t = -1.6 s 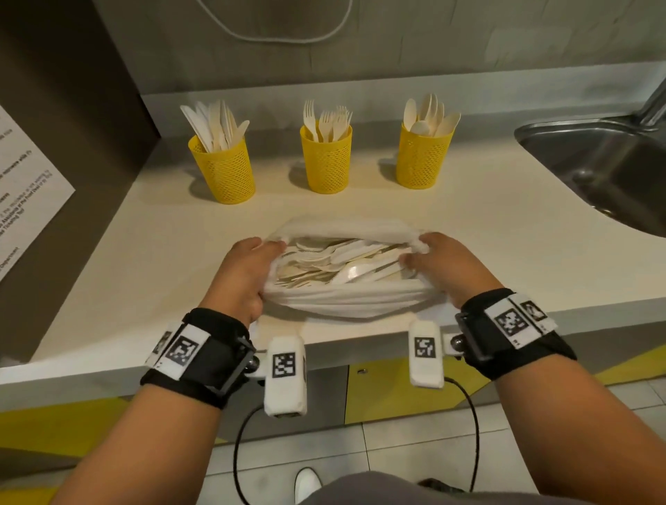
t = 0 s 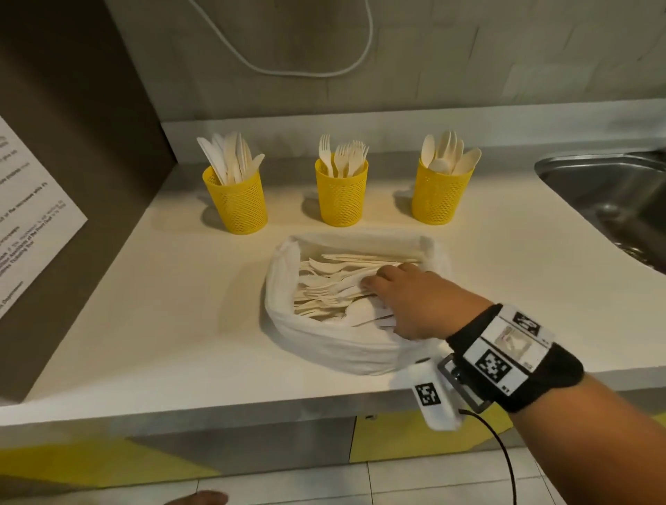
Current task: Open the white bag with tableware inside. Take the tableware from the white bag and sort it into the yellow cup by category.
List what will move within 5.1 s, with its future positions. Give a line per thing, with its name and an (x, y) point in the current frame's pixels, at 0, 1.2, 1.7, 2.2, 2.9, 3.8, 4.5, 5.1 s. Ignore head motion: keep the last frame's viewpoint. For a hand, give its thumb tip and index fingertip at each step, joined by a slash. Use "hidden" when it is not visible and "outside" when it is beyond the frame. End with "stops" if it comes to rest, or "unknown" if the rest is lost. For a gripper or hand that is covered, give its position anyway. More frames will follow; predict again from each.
bunch of white plastic cutlery: hidden hidden hidden hidden (355, 215) (405, 216) (429, 221) (425, 221)
white plastic fork: hidden hidden hidden hidden hidden (304, 155) (331, 145) hidden
white plastic knife: hidden hidden hidden hidden hidden (313, 155) (332, 132) (307, 83)

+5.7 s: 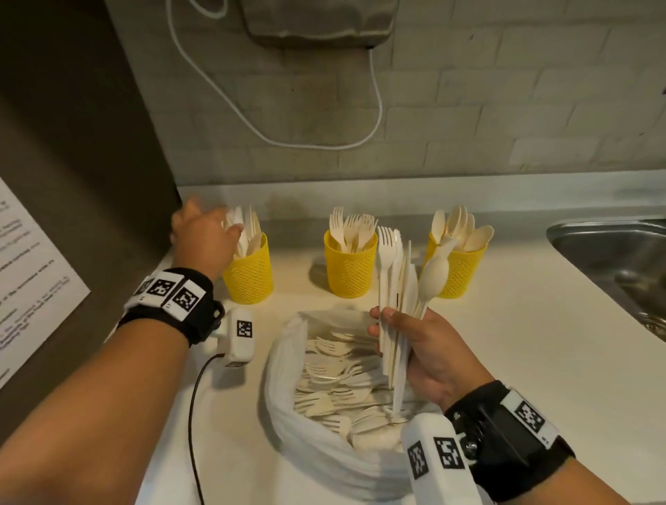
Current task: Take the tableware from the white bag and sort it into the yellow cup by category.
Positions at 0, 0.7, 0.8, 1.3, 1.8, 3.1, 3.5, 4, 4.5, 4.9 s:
bunch of white plastic cutlery: (402, 307) (398, 313) (396, 312) (411, 307) (408, 309) (408, 294) (408, 295) (413, 297) (384, 305) (373, 315)
white plastic fork: hidden (361, 280) (360, 279) (325, 196) hidden hidden hidden hidden hidden hidden
few white plastic knives: hidden hidden hidden hidden (385, 279) (360, 293) (171, 139) (231, 226) hidden hidden
left hand: (235, 226)/(224, 209) (370, 286)/(371, 275) (369, 283)/(368, 270) (324, 192)/(288, 141) (393, 264)/(380, 248) (367, 324)/(374, 310) (216, 181)/(210, 166) (240, 214)/(228, 204) (338, 242)/(343, 228) (367, 273)/(374, 267)
right hand: (383, 309)/(373, 307) (371, 312)/(364, 294) (372, 312)/(363, 293) (392, 305)/(385, 292) (386, 307)/(380, 289) (389, 286)/(391, 285) (390, 290)/(393, 288) (393, 292)/(393, 285) (366, 306)/(357, 291) (356, 318)/(344, 311)

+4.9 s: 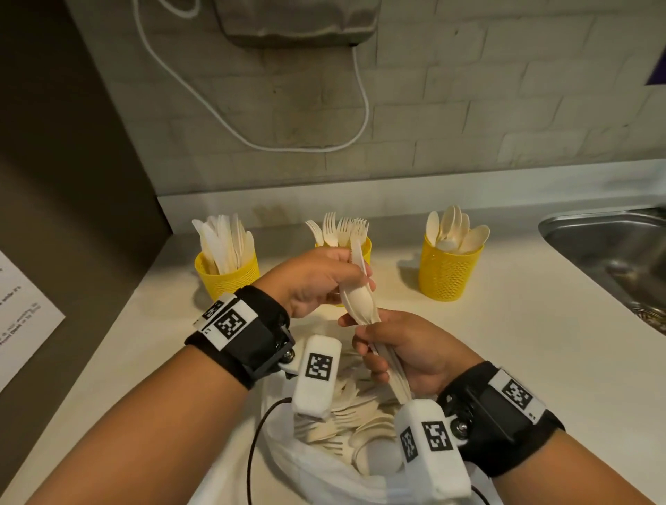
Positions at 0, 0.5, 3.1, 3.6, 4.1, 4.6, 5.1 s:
bunch of white plastic cutlery: hidden hidden (372, 384) (383, 352) (411, 306) (376, 308) (386, 309)
pair of white plastic knives: (359, 266) (241, 190) hidden hidden hidden hidden hidden
left hand: (363, 283)/(370, 277) (210, 162)/(196, 139) unknown
right hand: (354, 332)/(341, 325) (356, 338)/(343, 330) (394, 416)/(383, 380) (405, 391)/(380, 360) (415, 354)/(401, 323) (377, 370)/(354, 323) (357, 362)/(351, 306)

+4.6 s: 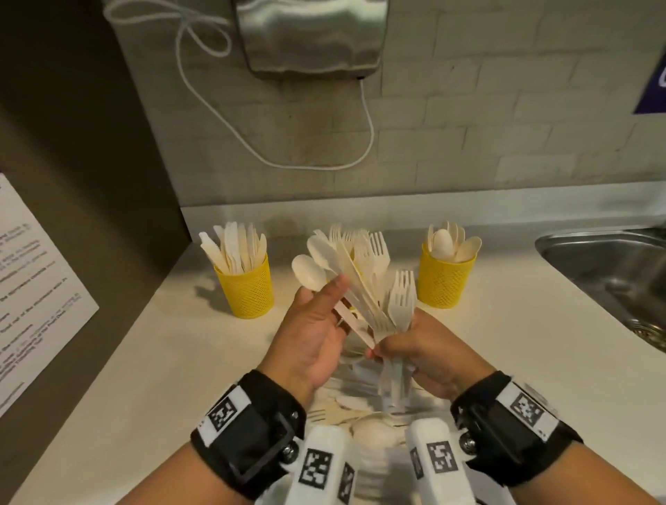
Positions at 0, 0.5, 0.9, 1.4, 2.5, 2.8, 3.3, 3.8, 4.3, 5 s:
bunch of white plastic cutlery: (373, 302) (382, 305) (365, 324) (386, 317) (508, 319) (505, 326) (433, 326) (474, 334) (510, 340) (496, 333)
white plastic spoon: hidden hidden hidden hidden (443, 223) (450, 245) hidden hidden hidden hidden
white plastic spoon: hidden hidden hidden hidden hidden hidden (421, 292) (431, 244) (454, 222) hidden
white plastic knife: hidden hidden hidden hidden hidden hidden hidden hidden (499, 306) (482, 292)
left hand: (348, 278)/(345, 265) (381, 292)/(382, 279) (365, 301)/(369, 297) (379, 300)/(374, 294) (448, 226)/(439, 194) (450, 240)/(450, 225) (414, 282)/(417, 277) (413, 205)/(420, 186) (439, 201)/(444, 191) (447, 234)/(452, 208)
right hand: (372, 357)/(353, 316) (355, 352)/(351, 301) (350, 382)/(353, 312) (367, 339)/(351, 300) (497, 314)/(485, 308) (487, 320)/(477, 316) (422, 333)/(403, 326) (465, 341)/(438, 330) (506, 343)/(483, 312) (490, 338)/(465, 309)

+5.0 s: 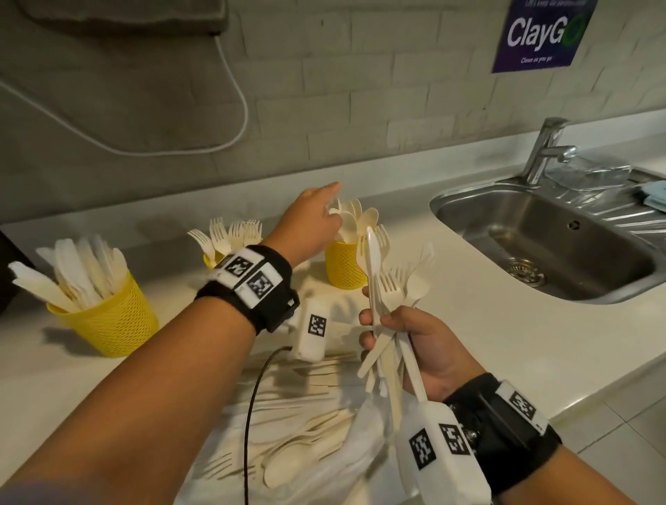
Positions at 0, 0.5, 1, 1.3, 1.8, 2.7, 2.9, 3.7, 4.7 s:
bunch of white plastic cutlery: (392, 318) (285, 331) (271, 321) (274, 314) (283, 285) (271, 318) (264, 330) (264, 333) (312, 316)
white plastic knife: (374, 276) (261, 282) outside (75, 269) hidden hidden hidden hidden hidden
cream plastic knife: hidden hidden (280, 380) (280, 375) (259, 382) (77, 280) hidden hidden hidden
few white plastic forks: hidden hidden hidden hidden hidden hidden hidden (234, 312) (161, 191)
left hand: (337, 214)/(340, 183) (257, 259)/(257, 250) outside (67, 258)/(59, 248) (280, 388)/(256, 341) (59, 280)/(78, 270) (159, 289)/(163, 285) (244, 314)/(242, 297) (186, 193)/(184, 187)
right hand: (385, 327)/(362, 295) (265, 352)/(254, 328) (251, 327)/(247, 301) (251, 312)/(253, 288) (264, 280)/(266, 279) (251, 339)/(246, 301) (236, 346)/(232, 320) (231, 343)/(222, 328) (286, 288)/(272, 292)

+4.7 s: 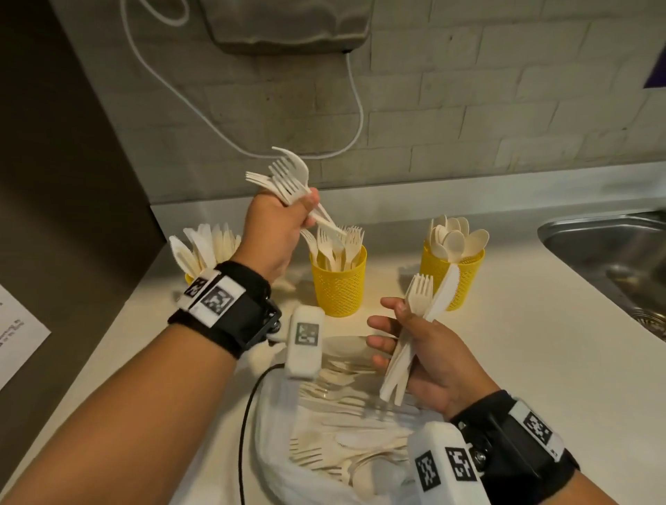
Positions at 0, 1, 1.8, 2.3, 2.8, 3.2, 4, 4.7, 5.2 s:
pair of white plastic forks: (414, 318) (333, 269) hidden hidden hidden hidden hidden hidden hidden
left hand: (314, 197)/(314, 192) (325, 244)/(310, 209) unknown
right hand: (392, 300)/(378, 301) (373, 326)/(355, 319) unknown

